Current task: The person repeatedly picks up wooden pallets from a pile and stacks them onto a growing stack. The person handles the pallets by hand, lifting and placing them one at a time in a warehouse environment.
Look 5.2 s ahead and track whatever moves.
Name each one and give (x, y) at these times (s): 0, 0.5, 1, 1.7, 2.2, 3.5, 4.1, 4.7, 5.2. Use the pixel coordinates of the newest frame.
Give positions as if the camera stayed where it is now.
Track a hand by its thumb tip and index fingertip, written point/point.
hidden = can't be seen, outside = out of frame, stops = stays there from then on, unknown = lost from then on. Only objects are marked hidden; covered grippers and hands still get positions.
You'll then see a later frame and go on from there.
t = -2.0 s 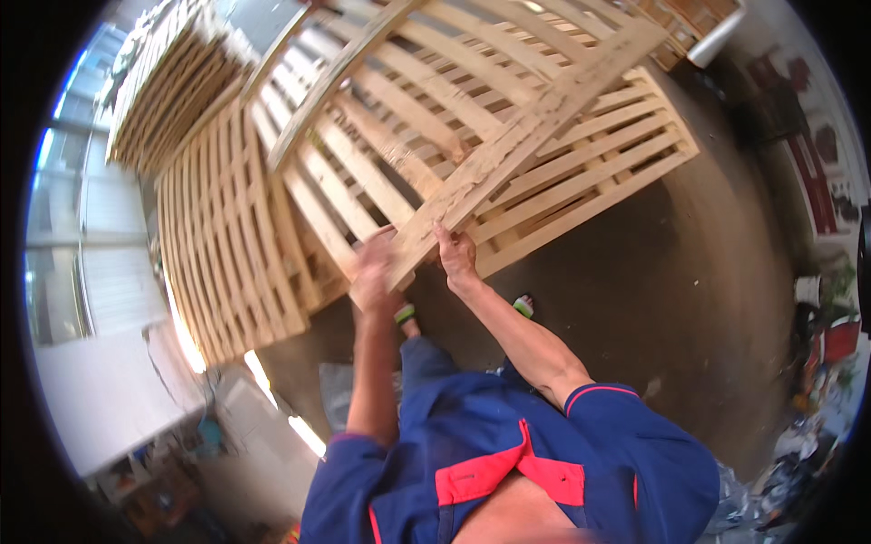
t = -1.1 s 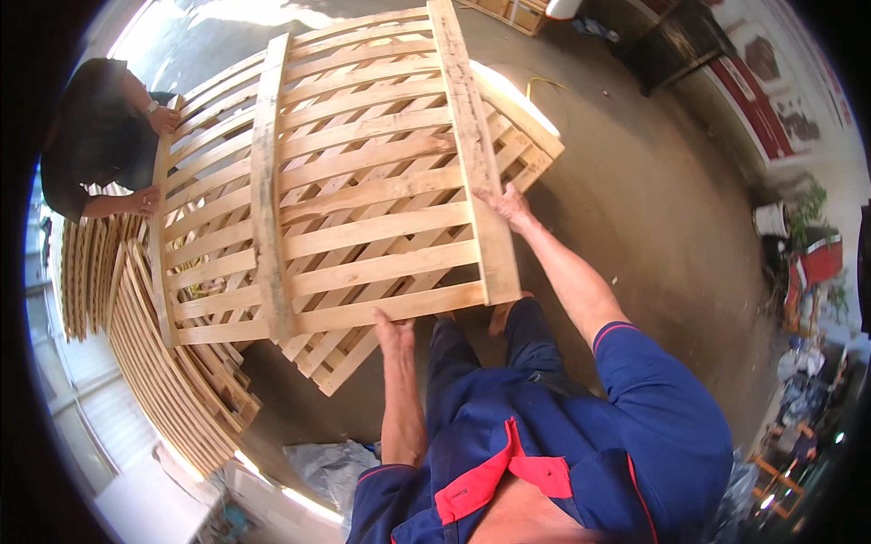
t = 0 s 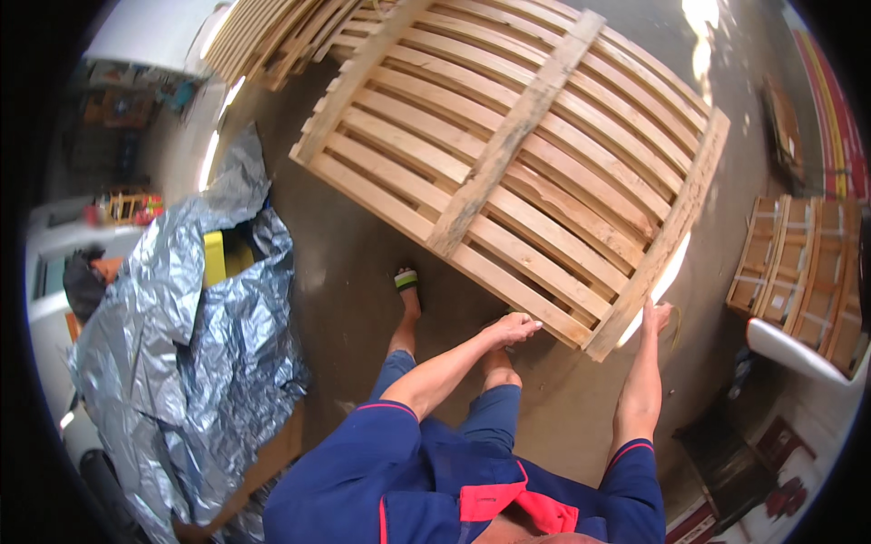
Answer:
pale slatted wooden pallet: (259, 27) (259, 27) (259, 27) (259, 27) outside outside outside outside (382, 9)
left hand: (534, 328)/(525, 335) (409, 282)/(408, 287) (319, 283)/(324, 289) (255, 146)/(269, 155) (262, 71)/(278, 75) (315, 85)/(335, 95) (326, 26)/(328, 38) (326, 59)/(342, 67) (383, 170)/(401, 180)
right hand: (641, 297)/(653, 305) (581, 331)/(588, 335) (486, 201)/(501, 204) (310, 98)/(327, 109) (300, 108)/(311, 119) (264, 98)/(289, 95) (355, 41)/(346, 64) (391, 109)/(391, 111) (378, 219)/(383, 199)

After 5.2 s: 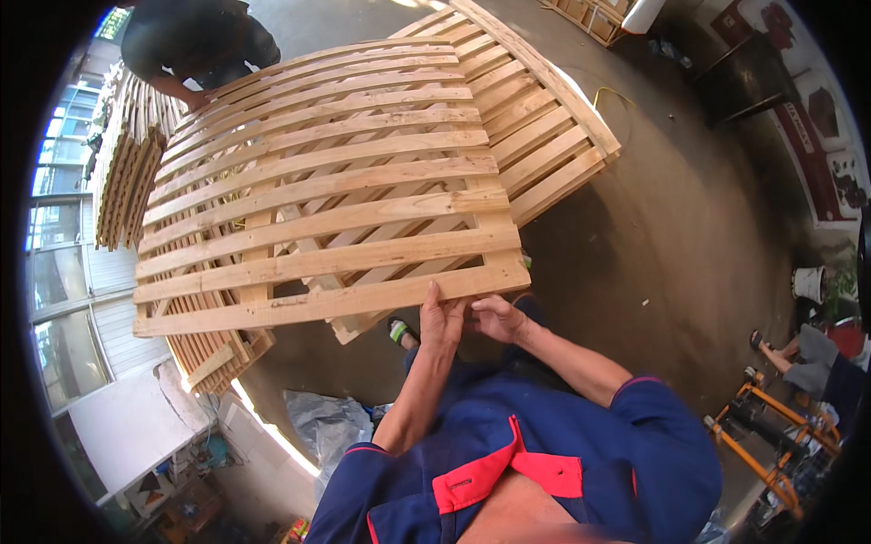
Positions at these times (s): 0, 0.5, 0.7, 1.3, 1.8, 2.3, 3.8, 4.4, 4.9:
pale slatted wooden pallet: (313, 184) (373, 164) (388, 159) (414, 154) (435, 139) (414, 165) stops
left hand: (431, 282)/(445, 274) (413, 316)/(434, 317) (368, 325)/(395, 319) (375, 296)/(393, 290) (400, 294)/(408, 301) (426, 270)/(427, 271) (448, 366)/(450, 369) (441, 352)/(441, 354) (443, 351)/(442, 353)
right hand: (474, 301)/(456, 294) (553, 218)/(536, 228) (575, 203)/(561, 215) (568, 184)/(557, 198) (571, 182)/(565, 197) (562, 258)/(568, 260) (616, 281)/(619, 296) (616, 288)/(617, 299) (611, 279)/(610, 286)

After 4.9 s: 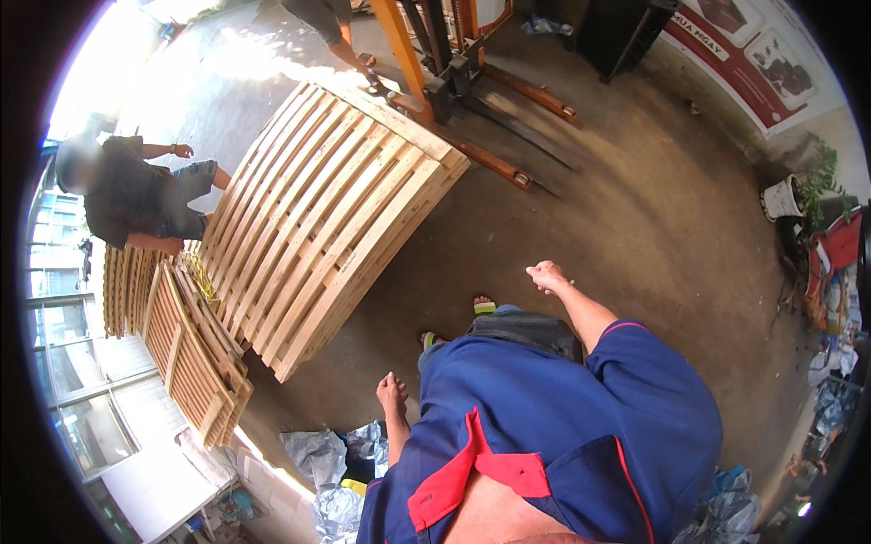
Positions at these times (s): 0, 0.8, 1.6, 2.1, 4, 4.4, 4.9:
reddish wooden pallet with pale crossbars: (177, 354) (177, 354) (177, 354) (177, 354) (191, 355) (191, 344) (195, 338)
left hand: (391, 372)/(394, 374) (431, 382)/(434, 386) (426, 432)/(432, 433) (413, 434)/(418, 433) (253, 410)/(262, 403) (262, 394)/(273, 382) (274, 384)/(285, 368)
right hand: (530, 270)/(534, 277) (557, 272)/(564, 280) (473, 273)/(485, 278) (430, 276)/(445, 272) (294, 363)/(285, 353) (293, 328)/(288, 311) (280, 354)/(295, 360)

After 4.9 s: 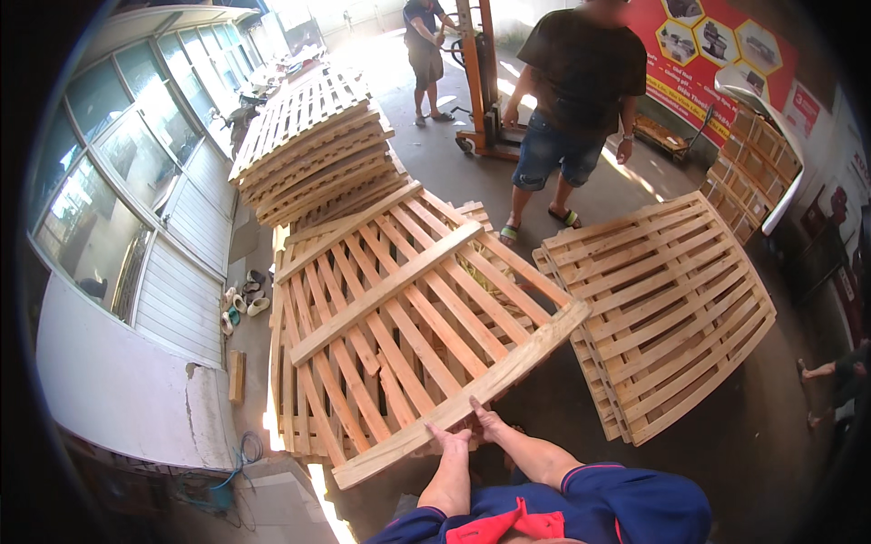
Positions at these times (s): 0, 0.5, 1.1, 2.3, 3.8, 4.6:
reddish wooden pallet with pale crossbars: (395, 299) (405, 271) (395, 311) (620, 306) (686, 287) (681, 297)
left hand: (420, 423)/(443, 412) (450, 416)/(453, 430) (367, 446)/(379, 453) (641, 413)/(660, 411) (595, 424)/(594, 424) (662, 450)/(653, 460)
right hand: (472, 397)/(471, 413) (463, 361)/(463, 371) (503, 387)/(503, 399) (596, 411)/(580, 410) (725, 350)/(719, 360) (739, 368)/(739, 375)

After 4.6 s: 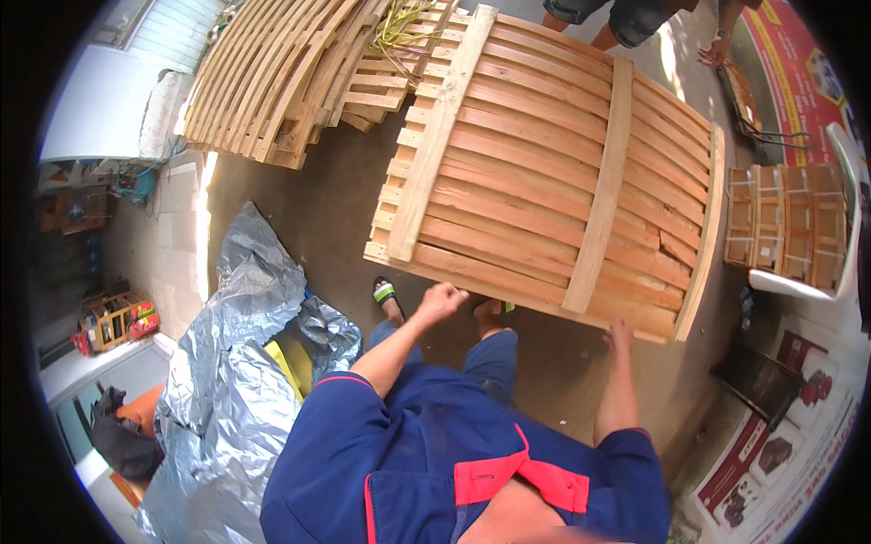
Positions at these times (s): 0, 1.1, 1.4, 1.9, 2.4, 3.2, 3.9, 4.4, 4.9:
pale slatted wooden pallet: (265, 61) (265, 61) (265, 61) (292, 44) (291, 35) (271, 48) (342, 18) (321, 24) (456, 17)
left hand: (463, 298)/(452, 301) (304, 295)/(308, 304) (253, 202)/(265, 208) (227, 157)/(242, 163) (233, 152)/(248, 157) (255, 157)/(275, 167) (236, 85)/(246, 91) (234, 109)/(243, 122) (344, 84)/(368, 89)
right hand: (615, 316)/(610, 323) (401, 191)/(413, 197) (364, 177)/(373, 185) (362, 211)/(366, 232) (343, 184)/(342, 189) (303, 142)/(306, 143) (299, 107)/(308, 121) (300, 127)/(316, 129) (302, 173)/(345, 147)

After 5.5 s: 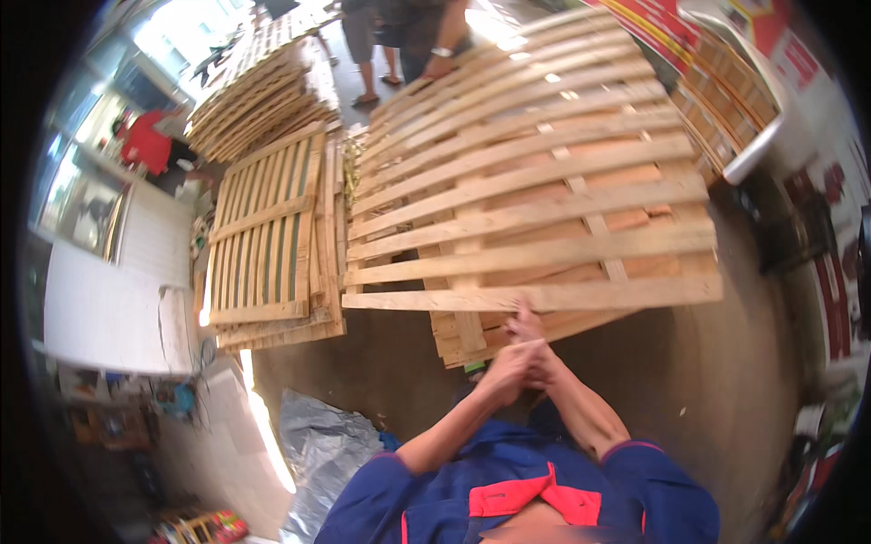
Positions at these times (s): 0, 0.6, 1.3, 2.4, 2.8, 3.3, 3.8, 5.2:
pale slatted wooden pallet: (504, 184) (526, 209) (543, 224) (573, 257) (553, 254) (539, 250) (537, 236) (565, 265)
left hand: (528, 343)/(535, 352) (417, 324)/(432, 313) (474, 364)/(492, 370) (489, 350)/(494, 348) (456, 364)/(460, 361) (459, 380)/(466, 378) (446, 396)/(454, 395) (478, 383)/(486, 384)
right hand: (512, 316)/(512, 303) (604, 292)/(593, 299) (635, 323)/(622, 331) (639, 321)/(638, 330) (608, 334)/(611, 341) (619, 329)/(621, 336) (643, 339)/(652, 308) (671, 343)/(679, 317)

